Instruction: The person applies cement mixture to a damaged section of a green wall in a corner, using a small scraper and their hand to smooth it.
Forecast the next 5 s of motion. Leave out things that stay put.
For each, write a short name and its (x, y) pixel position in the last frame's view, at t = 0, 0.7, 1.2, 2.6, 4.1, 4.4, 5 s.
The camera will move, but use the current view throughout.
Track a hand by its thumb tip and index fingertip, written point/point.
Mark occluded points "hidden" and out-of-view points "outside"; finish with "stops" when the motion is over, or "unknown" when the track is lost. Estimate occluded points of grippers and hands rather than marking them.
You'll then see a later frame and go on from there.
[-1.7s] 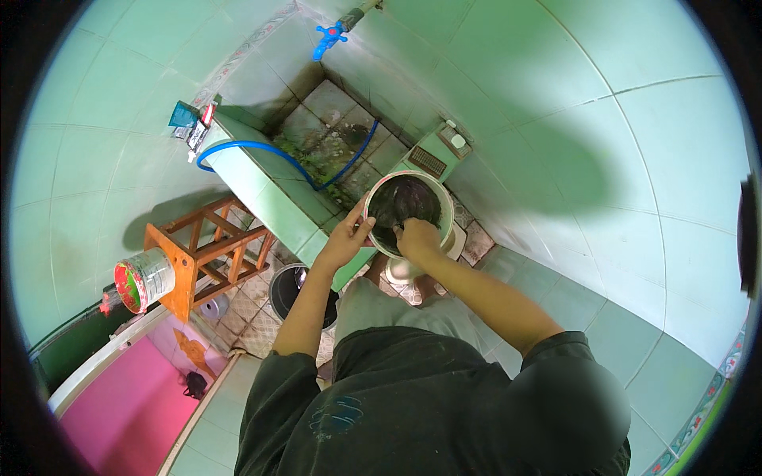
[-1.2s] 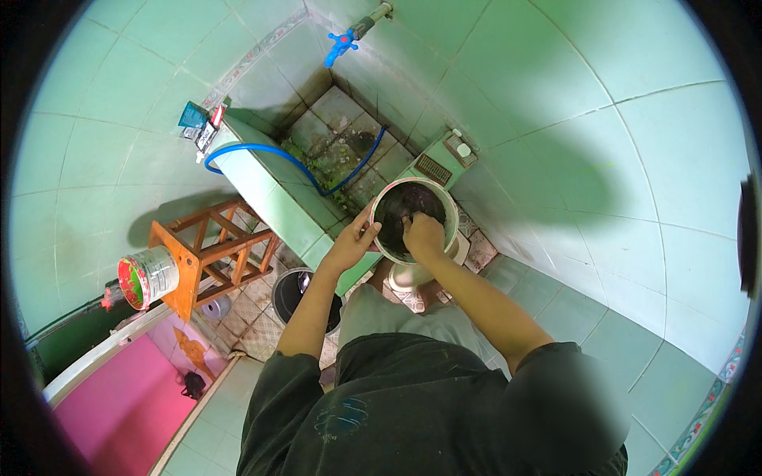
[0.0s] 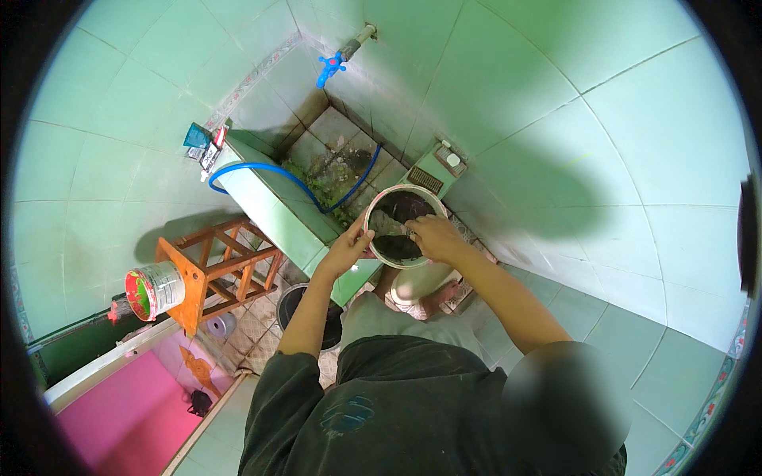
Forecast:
white plastic cement bucket: (406, 226) (404, 224) (405, 225) (447, 225) hidden hidden hidden
metal scraper with black handle: (401, 228) (412, 236) (433, 237) (479, 249) hidden hidden hidden
left hand: (373, 232)/(368, 209) (345, 214)/(368, 215) (342, 214)/(369, 216) (412, 230)/(407, 205) unknown
right hand: (415, 237)/(410, 227) (428, 250)/(422, 234) (448, 256)/(444, 239) (484, 277)/(493, 253) unknown

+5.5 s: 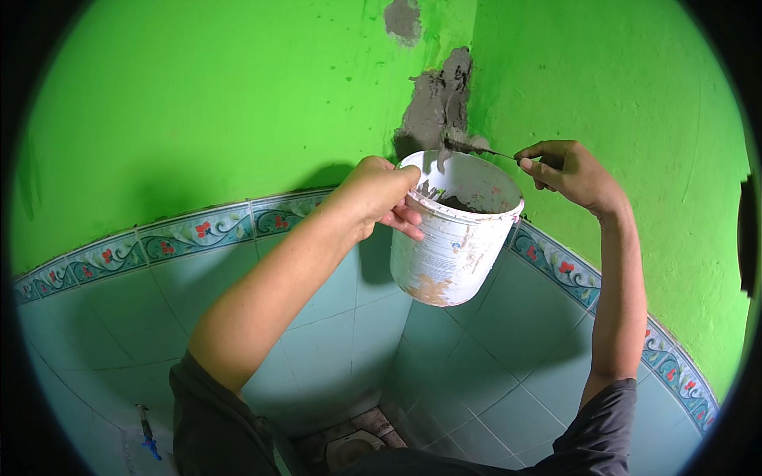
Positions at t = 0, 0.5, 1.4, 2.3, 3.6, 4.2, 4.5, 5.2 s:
white plastic cement bucket: (454, 228) (446, 235) (356, 364) (298, 419) (302, 420) (305, 422) (302, 423) (299, 427)
metal scraper with black handle: (493, 152) (497, 137) (465, 62) (457, 50) (478, 69) (464, 39) (469, 73) (441, 52)
left hand: (414, 180)/(415, 197) (407, 192)/(404, 202) (318, 376)/(313, 357) (278, 437)/(264, 421) (282, 436)/(267, 423) (283, 438)/(264, 420) (283, 440)/(262, 421) (279, 443)/(266, 429)
right hand: (524, 166)/(525, 165) (524, 147)/(527, 149) (473, 61)/(486, 58) (456, 43)/(469, 31) (490, 57)/(501, 43) (469, 23)/(486, 13) (481, 61)/(490, 48) (446, 41)/(458, 27)

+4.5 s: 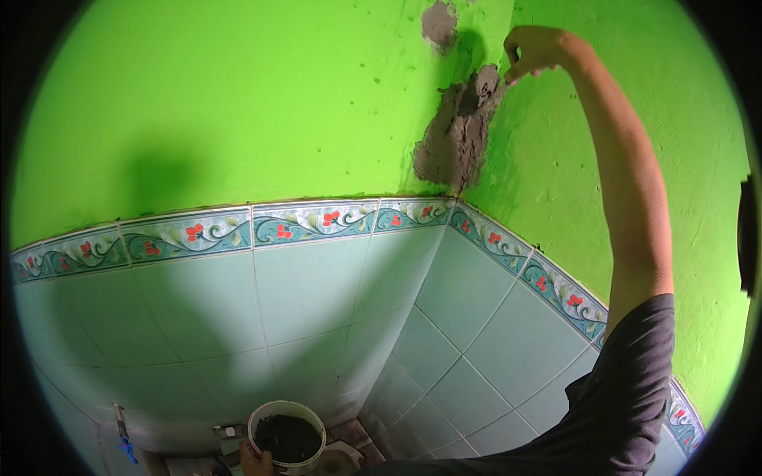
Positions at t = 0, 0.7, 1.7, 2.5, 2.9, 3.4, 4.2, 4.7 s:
white plastic cement bucket: (287, 436) (284, 439) (285, 441) (297, 438) (305, 422) (310, 430) (306, 427) (299, 421)
metal scraper with black handle: (500, 90) (474, 65) (512, 55) (476, 158) (342, 403) (324, 414) (303, 425) (323, 416)
left hand: (267, 451)/(246, 430) (262, 454)/(248, 439) (270, 453)/(254, 438) (277, 455)/(263, 440) (285, 444)/(272, 423) (290, 451)/(275, 425) (284, 452)/(266, 426) (275, 447)/(258, 424)
right hand: (514, 80)/(525, 68) (481, 54)/(494, 41) (525, 46)/(539, 39) (500, 132)/(515, 123) (366, 395)/(365, 388) (337, 423)/(330, 417) (306, 431)/(305, 420) (347, 425)/(344, 413)

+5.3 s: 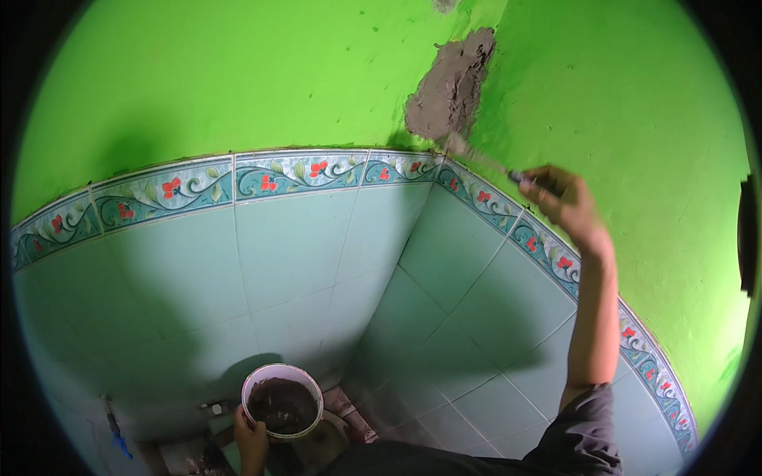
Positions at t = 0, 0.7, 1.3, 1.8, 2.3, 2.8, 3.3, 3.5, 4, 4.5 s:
metal scraper with black handle: (494, 165) (504, 46) (472, 43) (461, 45) (466, 39) (483, 35) (470, 41) (484, 29) (501, 58) (490, 50)
left hand: (259, 425)/(247, 403) (256, 421)/(242, 403) (260, 425)/(245, 411) (259, 440)/(244, 421) (255, 434)/(241, 415) stops
right hand: (523, 190)/(523, 181) (525, 42)/(537, 45) (482, 25)/(478, 20) (449, 19)/(452, 18) (467, 21)/(474, 13) (499, 15)/(506, 6) (483, 31)/(494, 22) (496, 19)/(509, 14) (521, 48)/(523, 40) (513, 42)/(514, 36)

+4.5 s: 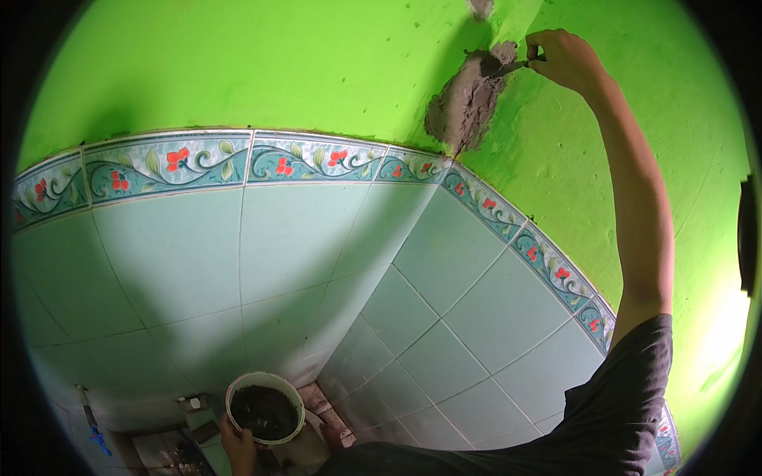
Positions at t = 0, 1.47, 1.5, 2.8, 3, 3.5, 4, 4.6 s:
metal scraper with black handle: (514, 65) (531, 53) (534, 54) (537, 54) (540, 57) (539, 69) (547, 85) (542, 90)
right hand: (537, 61)/(539, 55) (549, 64)/(559, 59) (550, 65)/(558, 60) (552, 65)/(558, 60) (557, 69)/(560, 61) (555, 82)/(558, 75) (566, 101)/(569, 92) (562, 115)/(563, 101)

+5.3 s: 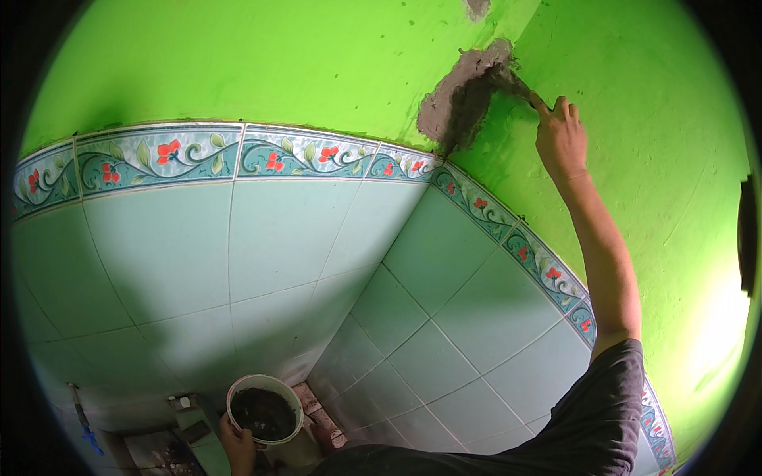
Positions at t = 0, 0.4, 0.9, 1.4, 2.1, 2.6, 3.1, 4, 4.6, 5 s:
metal scraper with black handle: (524, 92) (518, 93) (519, 93) (522, 81) (498, 109) (527, 89) (497, 117) (456, 198) (411, 272) (329, 363)
right hand: (552, 124)/(536, 95) (543, 125)/(529, 95) (541, 123)/(534, 102) (545, 111)/(537, 89) (516, 139)/(512, 118) (551, 128)/(540, 97) (531, 154)/(517, 121) (490, 224)/(478, 212) (429, 302)/(416, 288) (357, 379)/(346, 364)

